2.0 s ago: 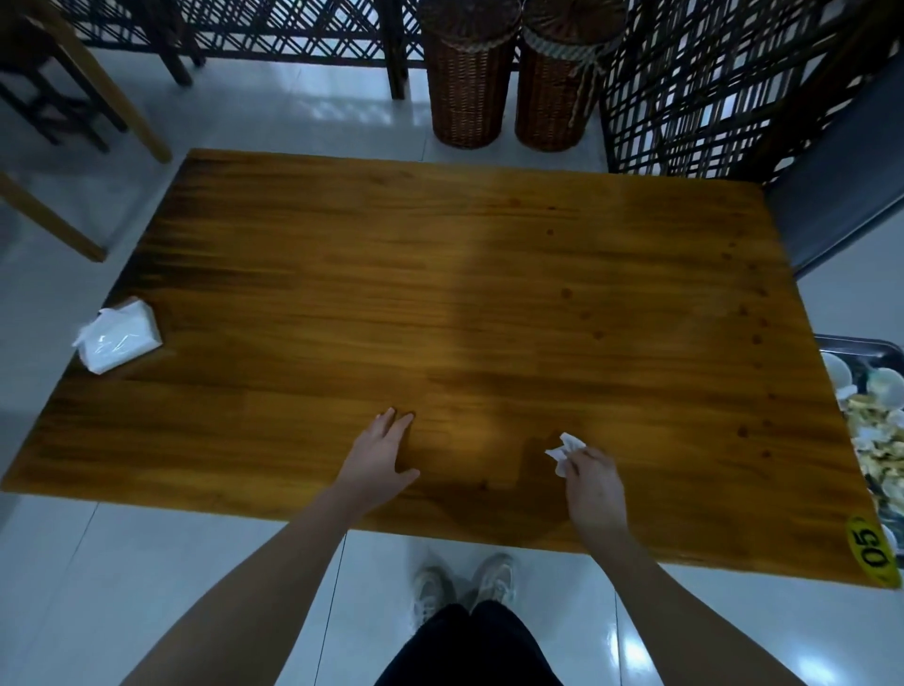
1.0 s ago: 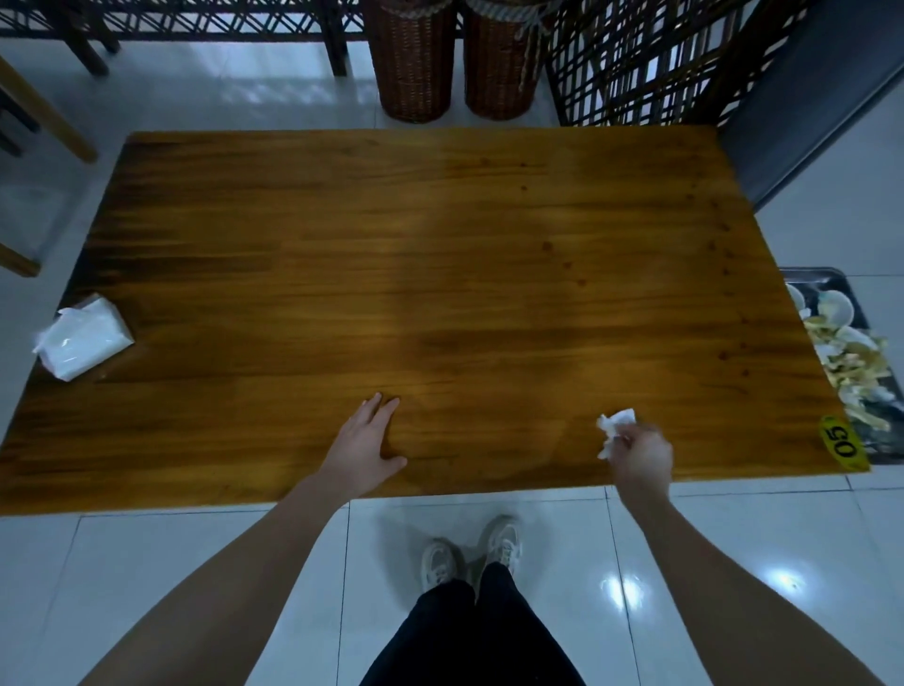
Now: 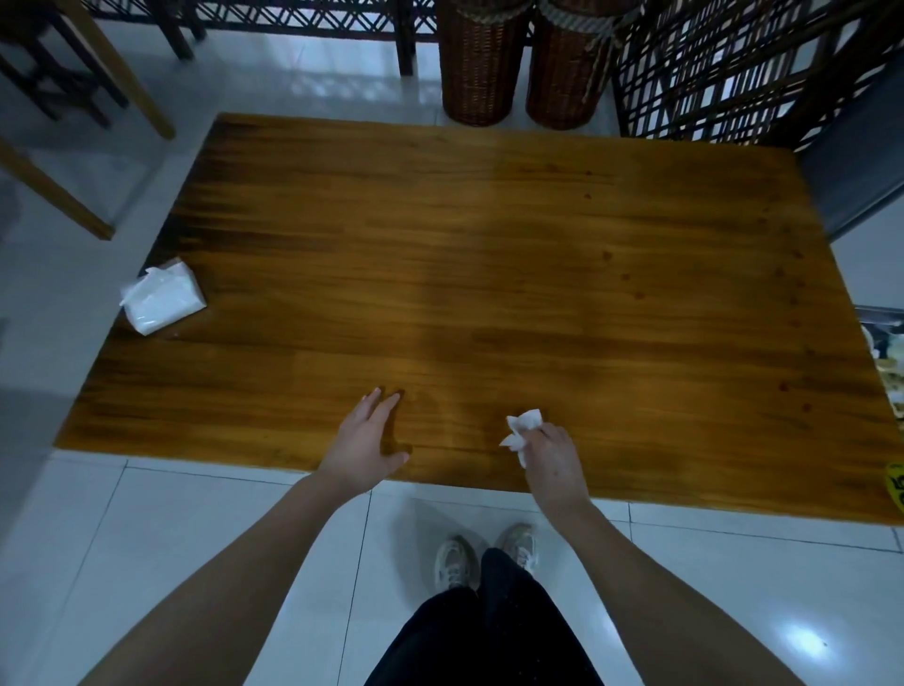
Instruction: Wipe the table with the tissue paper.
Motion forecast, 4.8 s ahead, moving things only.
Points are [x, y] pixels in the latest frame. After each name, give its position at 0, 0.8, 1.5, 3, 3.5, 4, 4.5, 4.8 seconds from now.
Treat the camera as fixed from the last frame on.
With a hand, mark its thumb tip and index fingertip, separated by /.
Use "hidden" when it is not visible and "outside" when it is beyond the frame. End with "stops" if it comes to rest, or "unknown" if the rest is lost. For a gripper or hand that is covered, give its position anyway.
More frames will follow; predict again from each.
crumpled white tissue: [521, 433] [553, 433] [545, 390] [562, 299] [631, 288] [650, 259] [598, 256] [618, 237]
left hand: [408, 452]/[391, 387] [435, 421]/[426, 364] [445, 383]/[433, 334] [499, 298]/[493, 254] [513, 283]/[509, 237] [514, 273]/[510, 227] [515, 263]/[510, 218] [507, 250]/[501, 207]
right hand: [526, 448]/[517, 415] [567, 446]/[554, 436] [550, 395]/[539, 393] [569, 305]/[562, 305] [635, 293]/[625, 288] [655, 264]/[650, 259] [606, 260]/[598, 258] [623, 238]/[621, 234]

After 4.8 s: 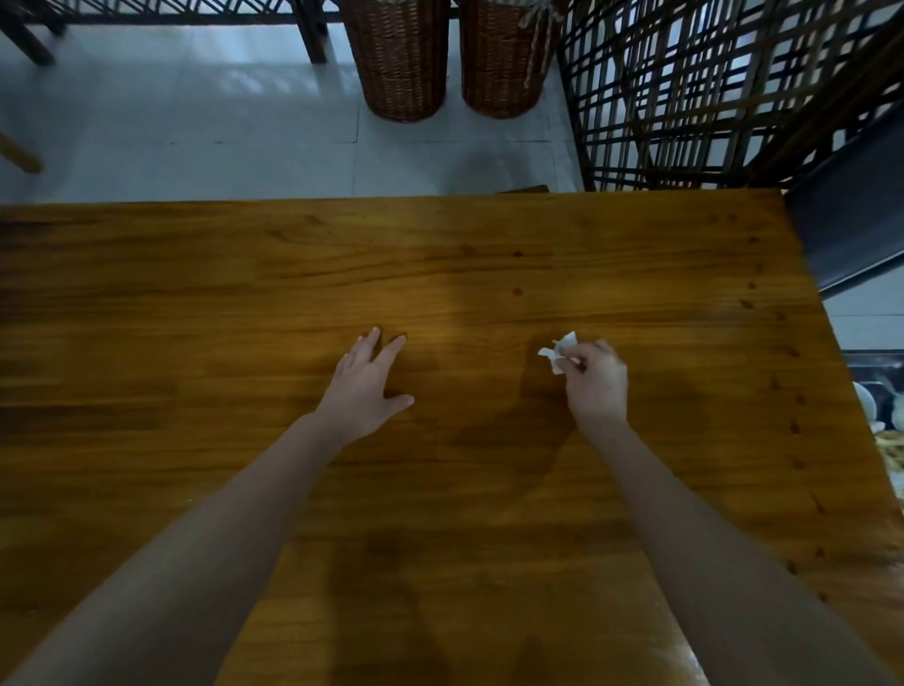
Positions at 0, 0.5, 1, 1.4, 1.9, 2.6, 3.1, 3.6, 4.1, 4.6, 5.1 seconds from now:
crumpled white tissue: [561, 354] [521, 353] [525, 264] [524, 244] [416, 253] [392, 269] [480, 241] [405, 263] [421, 245] [283, 252] [298, 225]
left hand: [410, 393]/[398, 328] [398, 356]/[392, 285] [370, 347]/[373, 273] [335, 361]/[340, 289] [330, 359]/[339, 287] [329, 365]/[338, 289] [328, 363]/[338, 289] [328, 360]/[339, 288] [325, 348]/[326, 277] [236, 356]/[235, 282] [236, 354]/[236, 283]
right hand: [566, 357]/[564, 347] [532, 360]/[522, 353] [534, 271]/[526, 261] [530, 246]/[527, 239] [423, 257]/[414, 251] [406, 281]/[393, 267] [481, 252]/[477, 246] [415, 261]/[406, 262] [425, 249]/[424, 241] [290, 249]/[286, 252] [310, 232]/[303, 231]

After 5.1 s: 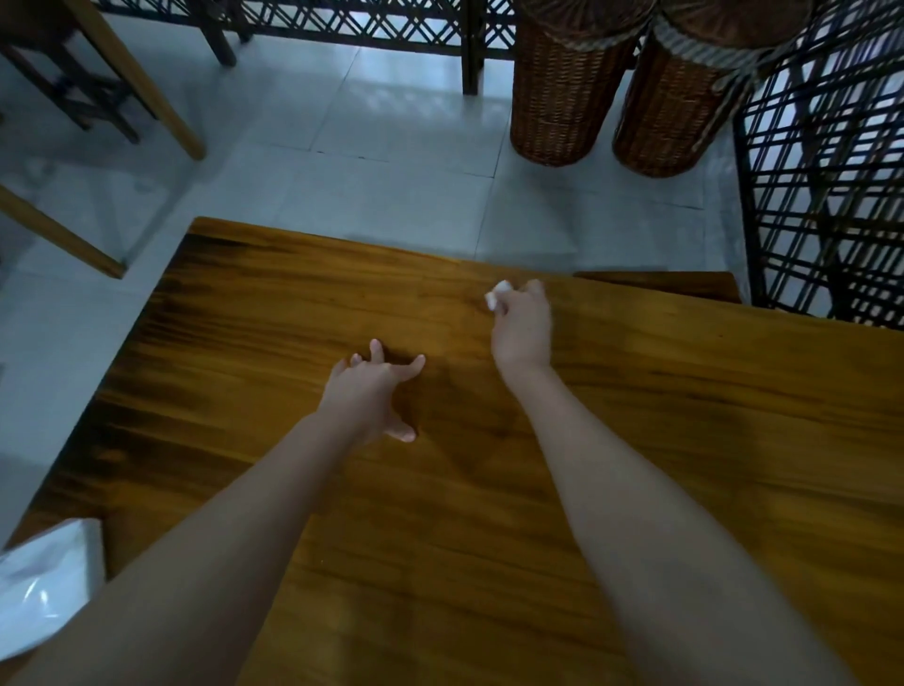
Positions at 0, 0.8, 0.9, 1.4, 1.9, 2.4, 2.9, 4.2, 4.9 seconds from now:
crumpled white tissue: [499, 296] [591, 390] [578, 409] [790, 469] [803, 551] outside outside outside outside
left hand: [409, 436]/[421, 349] [416, 434]/[428, 348] [453, 447]/[461, 358] [572, 535]/[586, 447] [681, 612]/[676, 511] [816, 663]/[814, 555] outside/[875, 624] outside outside
right hand: [513, 307]/[500, 302] [600, 399]/[589, 389] [584, 420]/[572, 410] [797, 488]/[781, 475] [829, 570]/[796, 553] outside outside outside outside

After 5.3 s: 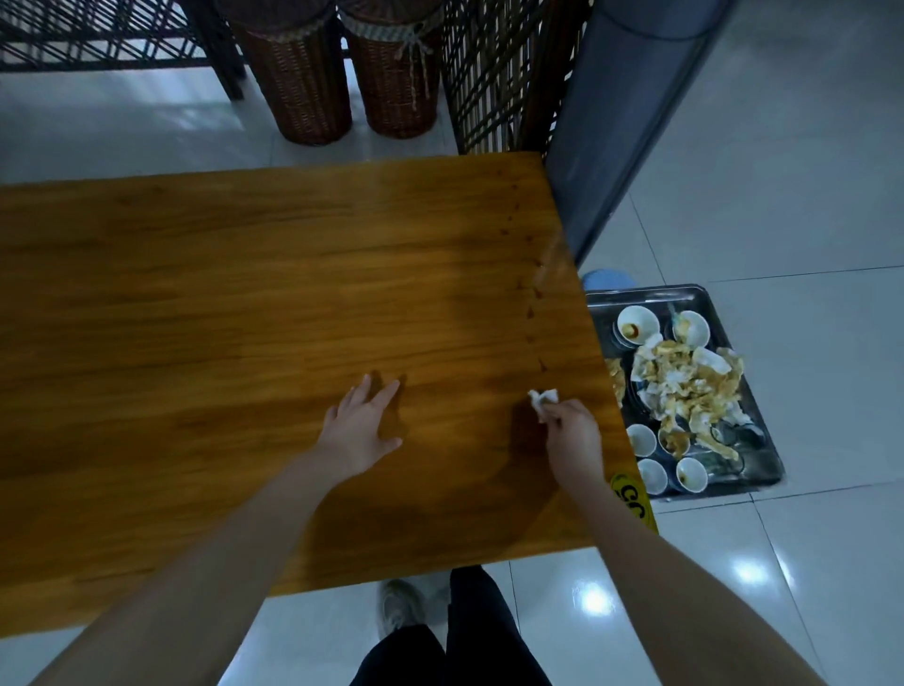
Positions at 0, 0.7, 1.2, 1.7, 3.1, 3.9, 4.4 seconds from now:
crumpled white tissue: [544, 402] [555, 362] [518, 371] [530, 322] [514, 264] [533, 246] [522, 226]
left hand: [399, 437]/[393, 374] [426, 383]/[419, 327] [432, 365]/[425, 312] [436, 349]/[433, 299] [438, 287]/[448, 233] [449, 249]/[454, 205] [454, 256]/[462, 203]
right hand: [554, 418]/[541, 409] [565, 376]/[556, 375] [529, 386]/[519, 383] [538, 330]/[532, 333] [520, 274]/[513, 273] [540, 250]/[535, 248] [528, 233]/[523, 231]

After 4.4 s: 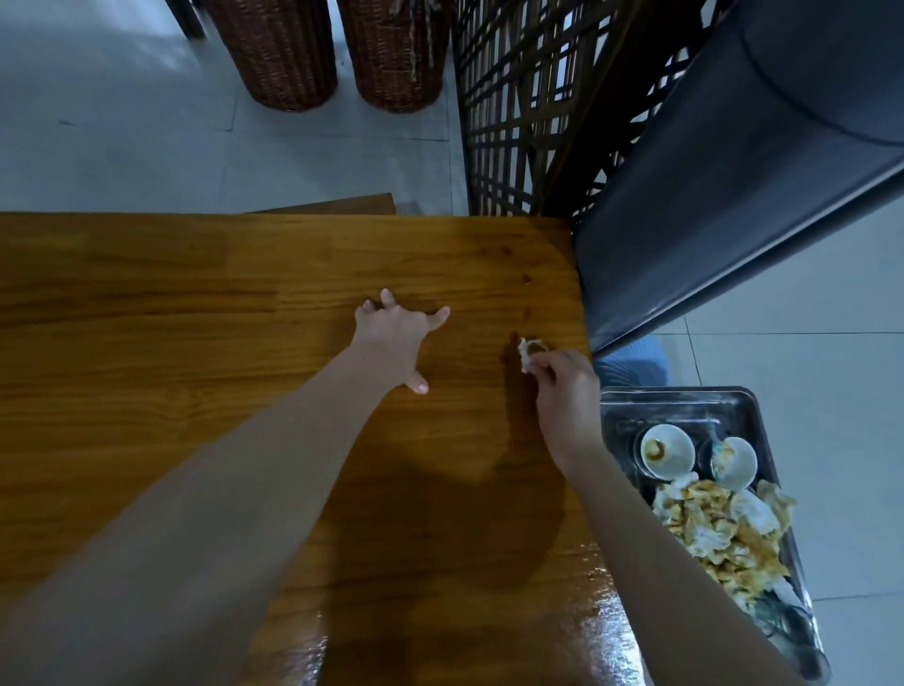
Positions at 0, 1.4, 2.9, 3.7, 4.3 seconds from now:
crumpled white tissue: [531, 352] [522, 290] [480, 230] [499, 285] [492, 281]
right hand: [539, 366]/[532, 358] [532, 298]/[524, 296] [503, 244]/[483, 234] [520, 301]/[514, 284] [492, 283]/[504, 283]

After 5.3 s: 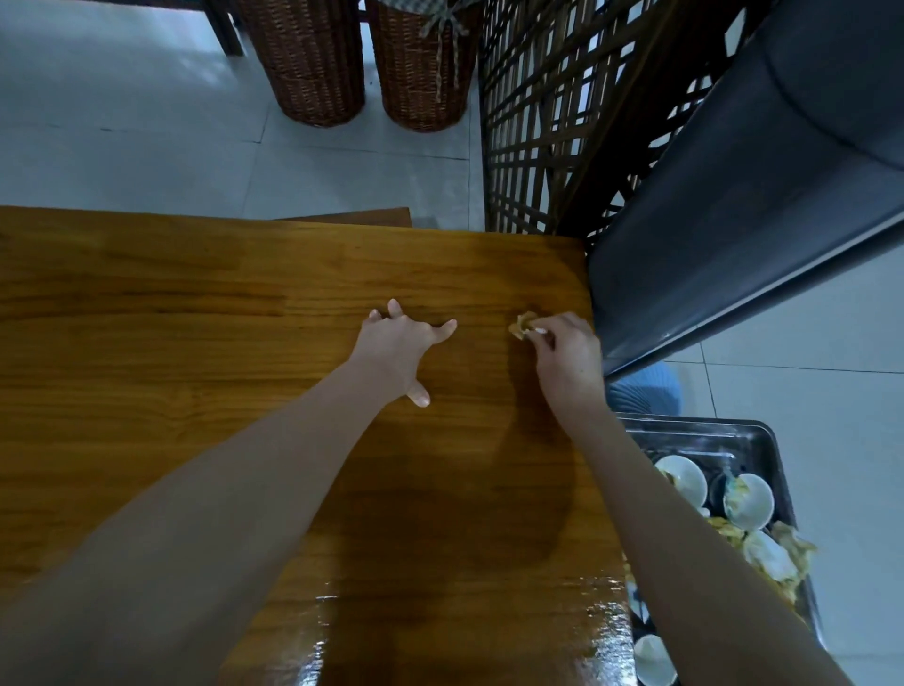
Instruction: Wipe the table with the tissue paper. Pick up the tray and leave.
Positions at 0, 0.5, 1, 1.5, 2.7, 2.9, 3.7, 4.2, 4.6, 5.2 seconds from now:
crumpled white tissue: [525, 327] [498, 425] [494, 543] outside outside outside hidden hidden hidden hidden
left hand: [424, 402]/[451, 312] [413, 427]/[423, 352] [389, 575]/[399, 494] outside outside outside outside outside outside outside
right hand: [539, 331]/[532, 323] [511, 435]/[501, 423] [509, 548]/[494, 539] outside outside outside outside outside outside outside

